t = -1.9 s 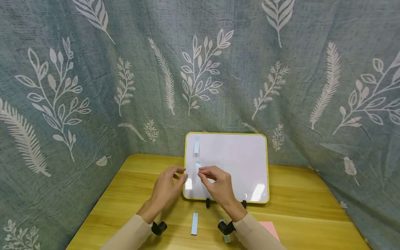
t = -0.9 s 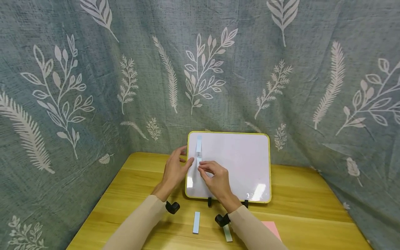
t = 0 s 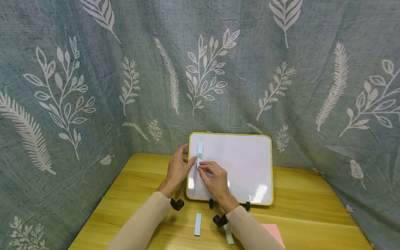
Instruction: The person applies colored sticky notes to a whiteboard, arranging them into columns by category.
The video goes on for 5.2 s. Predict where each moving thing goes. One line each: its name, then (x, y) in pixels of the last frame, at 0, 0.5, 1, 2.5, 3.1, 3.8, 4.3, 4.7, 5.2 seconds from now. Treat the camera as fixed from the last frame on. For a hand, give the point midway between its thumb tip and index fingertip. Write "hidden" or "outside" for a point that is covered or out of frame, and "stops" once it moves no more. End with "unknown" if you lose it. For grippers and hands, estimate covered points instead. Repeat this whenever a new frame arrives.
left hand: (197, 149) (199, 148) (200, 146) (197, 147) (195, 153) (196, 174) (200, 199) (201, 213) (202, 221)
right hand: (203, 166) (203, 167) (203, 168) (205, 171) (205, 174) (206, 185) (206, 198) (207, 207) (204, 220)

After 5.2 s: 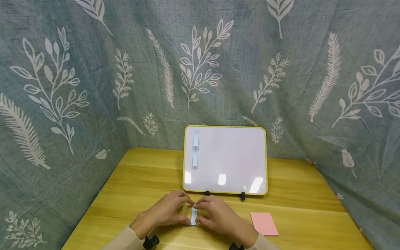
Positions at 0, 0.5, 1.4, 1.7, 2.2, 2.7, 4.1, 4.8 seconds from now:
light blue sticky note strip: hidden hidden (194, 216) (194, 216) (194, 213) (194, 212) (199, 198) (202, 181)
right hand: (200, 211) (198, 215) (197, 216) (198, 216) (199, 212) (199, 210) (206, 189) (207, 180)

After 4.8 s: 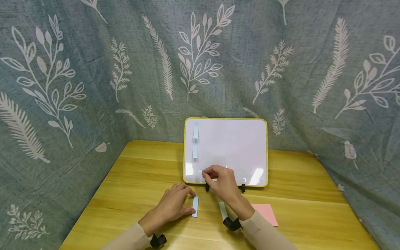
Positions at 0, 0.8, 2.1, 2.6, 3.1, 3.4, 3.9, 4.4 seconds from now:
light blue sticky note strip: (202, 174) (197, 168) (194, 167) (195, 167) (194, 167) (194, 168) stops
left hand: (200, 201) (195, 183) (190, 153) (191, 153) (194, 151) (195, 150) stops
right hand: (207, 172) (203, 172) (198, 169) (198, 169) (197, 170) (197, 170) stops

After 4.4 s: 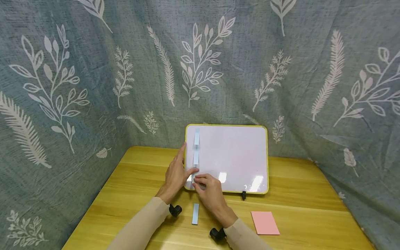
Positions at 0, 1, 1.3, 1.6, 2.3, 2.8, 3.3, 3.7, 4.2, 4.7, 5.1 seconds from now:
left hand: (197, 155) (194, 153) (194, 153) (193, 154) (191, 160) (191, 163) (195, 170) (207, 184) (219, 203) (221, 211) (222, 213)
right hand: (199, 180) (200, 182) (200, 182) (201, 183) (207, 184) (211, 187) (217, 191) (223, 199) (226, 212) (224, 217) (224, 217)

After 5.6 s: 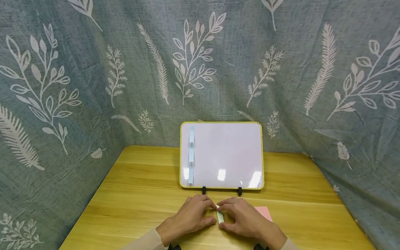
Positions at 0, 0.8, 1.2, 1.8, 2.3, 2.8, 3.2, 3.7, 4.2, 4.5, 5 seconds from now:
light green sticky note strip: (220, 216) (219, 212) (219, 211) (217, 210) (217, 210) (219, 206) (219, 203) (221, 201) (222, 198) (223, 196) (225, 179)
right hand: (223, 215) (225, 209) (224, 209) (223, 208) (223, 205) (225, 198) (225, 194) (227, 192) (228, 189) (230, 185) (233, 174)

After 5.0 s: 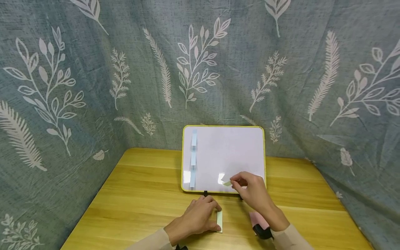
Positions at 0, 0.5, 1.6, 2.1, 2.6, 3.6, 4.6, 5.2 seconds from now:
light green sticky note strip: (227, 183) (223, 160) (215, 137) (215, 135) (215, 136) (214, 137) (214, 138) (215, 140)
left hand: (225, 217) (226, 211) (208, 137) (210, 129) (213, 129) (218, 129) (217, 127) (214, 132)
right hand: (235, 179) (231, 164) (220, 141) (219, 139) (218, 140) (217, 143) (219, 146) (221, 150)

